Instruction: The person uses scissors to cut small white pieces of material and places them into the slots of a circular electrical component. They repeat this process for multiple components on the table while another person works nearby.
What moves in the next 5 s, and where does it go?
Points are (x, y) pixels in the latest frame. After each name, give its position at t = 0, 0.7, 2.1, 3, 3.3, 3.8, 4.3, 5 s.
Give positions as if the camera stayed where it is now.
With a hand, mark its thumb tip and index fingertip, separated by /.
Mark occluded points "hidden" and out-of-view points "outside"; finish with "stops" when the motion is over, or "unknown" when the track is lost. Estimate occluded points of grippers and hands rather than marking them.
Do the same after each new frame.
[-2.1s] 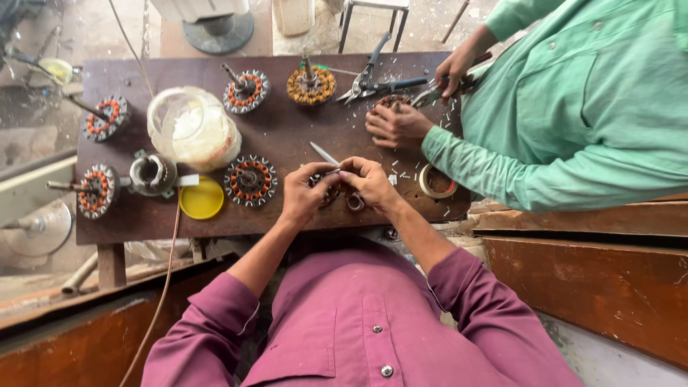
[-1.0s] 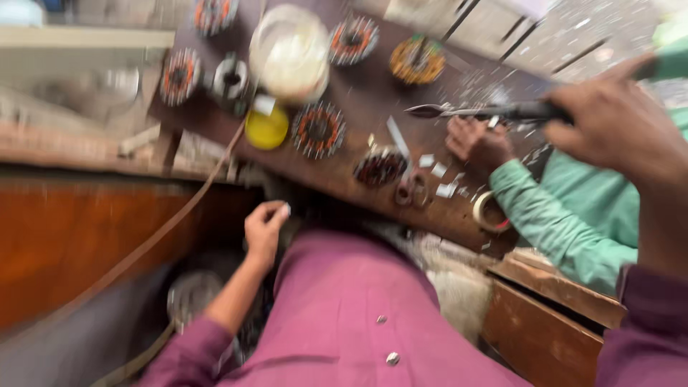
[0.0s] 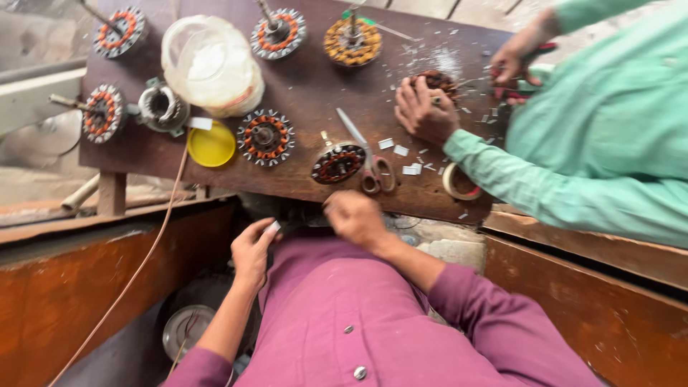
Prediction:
scissors with reddish-brown handles: (368, 156) (376, 213) (349, 139) stops
small white insulation piece: (275, 227) (350, 155) (335, 192) (332, 177) (333, 182) (331, 155) (337, 139) (354, 159)
left hand: (273, 229)/(273, 220) (343, 156)/(347, 145) (331, 187)/(337, 179) (326, 180)/(327, 175) (328, 184)/(329, 179) (318, 153)/(323, 139) (332, 143)/(341, 132) (344, 169)/(353, 152)
right hand: (330, 206)/(328, 203) (362, 231)/(373, 179) (346, 210)/(346, 189) (341, 185)/(336, 178) (342, 185)/(338, 181) (335, 161)/(336, 156) (344, 142)/(346, 142) (364, 168)/(361, 149)

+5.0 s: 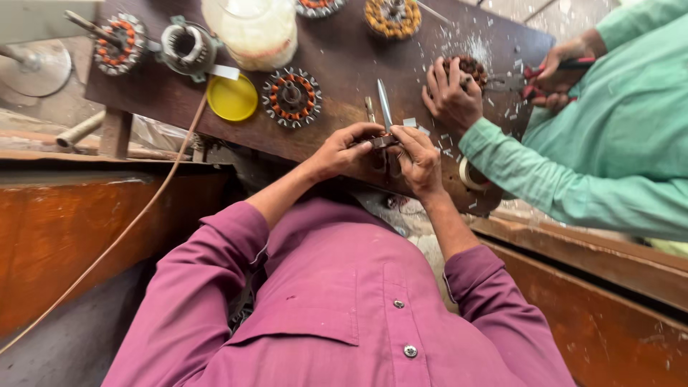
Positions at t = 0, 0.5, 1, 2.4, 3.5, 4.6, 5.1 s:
scissors with reddish-brown handles: (386, 115) (386, 115) (386, 115) (386, 115) (385, 132) (401, 137) (419, 130)
dark round motor stator with shaft: (378, 142) (374, 152) (374, 157) (372, 130) (367, 139) stops
small white insulation piece: (385, 137) (378, 148) (378, 155) hidden hidden hidden hidden
small white insulation piece: (424, 130) (424, 130) (424, 130) hidden (367, 105) (369, 110) (374, 116)
left hand: (371, 146)/(383, 130) (367, 161)/(371, 130) (372, 165)/(373, 138) (374, 135)/(378, 114) (365, 109)/(369, 99) (368, 112)/(372, 105) (372, 122)/(374, 114)
right hand: (392, 147)/(394, 127) (380, 154)/(387, 138) (382, 159)/(386, 144) (391, 146)/(388, 135) (367, 170)/(381, 123) (360, 178)/(388, 119) (393, 153)/(402, 127)

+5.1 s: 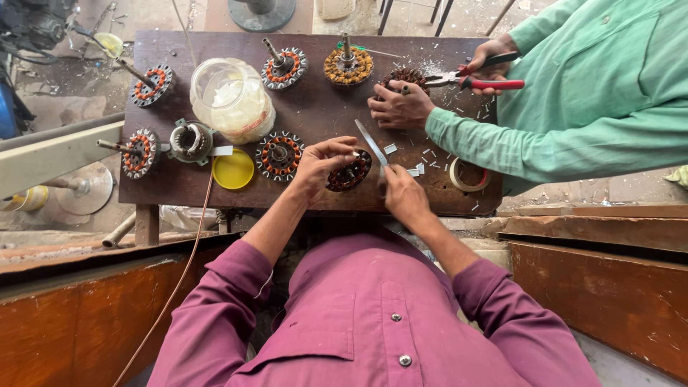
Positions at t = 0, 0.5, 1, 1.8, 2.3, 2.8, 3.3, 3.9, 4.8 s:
scissors with reddish-brown handles: (378, 154) (358, 141) (358, 141) (358, 141) (358, 141) (358, 141) (358, 141) (380, 158) (361, 158)
small white insulation piece: (356, 153) (356, 157) (365, 155) (346, 155) (356, 187) (357, 190) hidden hidden hidden
small white insulation piece: (413, 172) (413, 172) (413, 172) (413, 172) (413, 172) (413, 172) (411, 174) (341, 145) (345, 140)
left hand: (351, 158)/(351, 151) (350, 160)/(350, 156) (346, 150)/(347, 145) (336, 154)/(345, 144) (351, 195)/(348, 165) (353, 198)/(351, 170) (330, 160)/(339, 151) (340, 143)/(343, 134) (341, 142)/(343, 135)
right hand: (382, 180)/(383, 155) (364, 162)/(357, 156) (368, 158)/(370, 154) (347, 160)/(349, 153) (369, 193)/(363, 174) (365, 194)/(361, 178) (410, 177)/(414, 166) (383, 191)/(390, 168) (347, 204)/(359, 153)

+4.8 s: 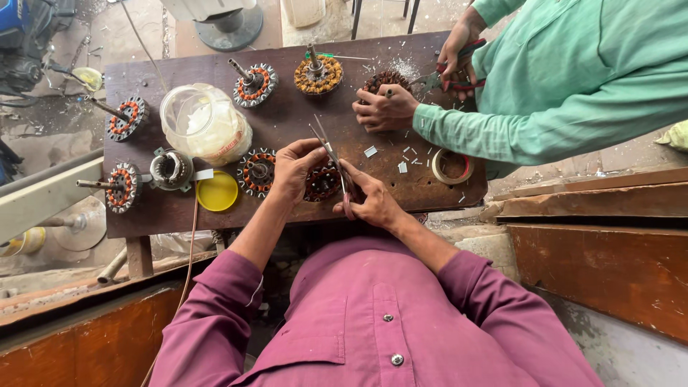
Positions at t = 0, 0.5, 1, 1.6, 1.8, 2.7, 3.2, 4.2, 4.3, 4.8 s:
scissors with reddish-brown handles: (338, 167) (350, 168) (360, 162) stops
dark round motor stator with shaft: (320, 182) (320, 182) (320, 182) (310, 176) (302, 179) (300, 176) (292, 173) (314, 177) (315, 177) (310, 183)
small white insulation piece: (327, 146) (330, 153) (340, 159) (351, 166) (365, 153) (318, 156) (317, 151) hidden hidden hidden
left hand: (323, 149)/(325, 141) (327, 157)/(328, 150) (339, 187)/(339, 181) (332, 180)/(328, 166) (316, 163)/(308, 151) (316, 155)/(323, 145) (314, 148)/(324, 138) (344, 172)/(344, 163) stops
right hand: (337, 210)/(342, 158) (357, 198)/(354, 162) (350, 184)/(343, 178) (362, 171)/(358, 168) (370, 155)/(368, 148) (325, 159)/(327, 156) (324, 164)/(321, 156) (358, 172)/(349, 154) stops

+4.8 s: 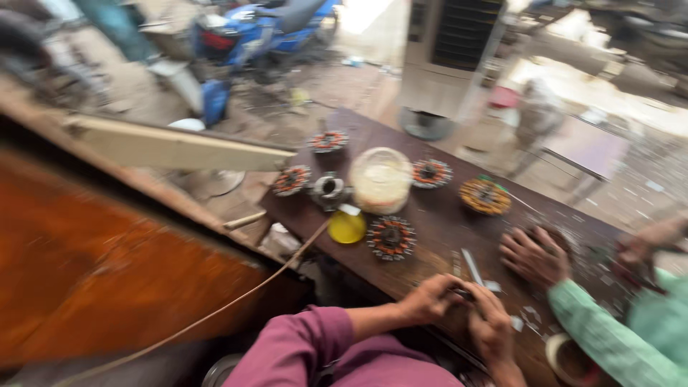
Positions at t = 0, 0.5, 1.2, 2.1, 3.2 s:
scissors with reddish-brown handles: (474, 271) (474, 271) (474, 271) (474, 271) (477, 299)
dark round motor stator with shaft: (460, 293) (458, 300) (450, 286) (456, 284) (437, 281)
small white insulation piece: (517, 322) (517, 322) (520, 330) (465, 282) hidden
left hand: (459, 299)/(462, 285) (454, 302)/(458, 293) (440, 269)/(446, 268) (456, 282)/(461, 264) (424, 286)/(427, 260)
right hand: (473, 305)/(468, 285) (468, 311)/(468, 294) (519, 326)/(530, 318) (479, 286)/(474, 276) (476, 330)/(487, 310)

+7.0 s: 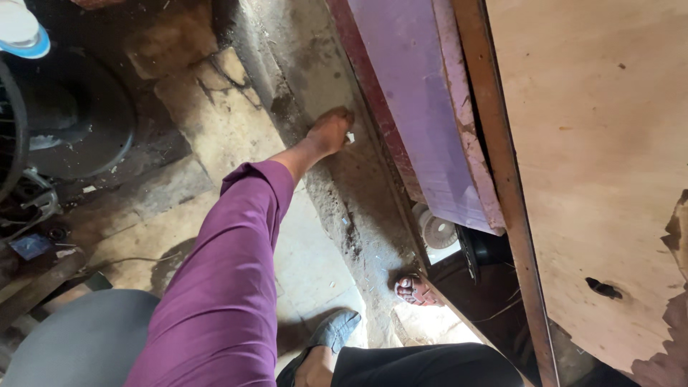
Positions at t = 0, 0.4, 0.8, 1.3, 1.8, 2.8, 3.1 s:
small white insulation piece: (350, 138) (368, 181) (390, 239) outside hidden hidden hidden
left hand: (351, 139)/(356, 117) (363, 132)/(363, 129) (353, 156)/(360, 145) (474, 380)/(474, 369) unknown

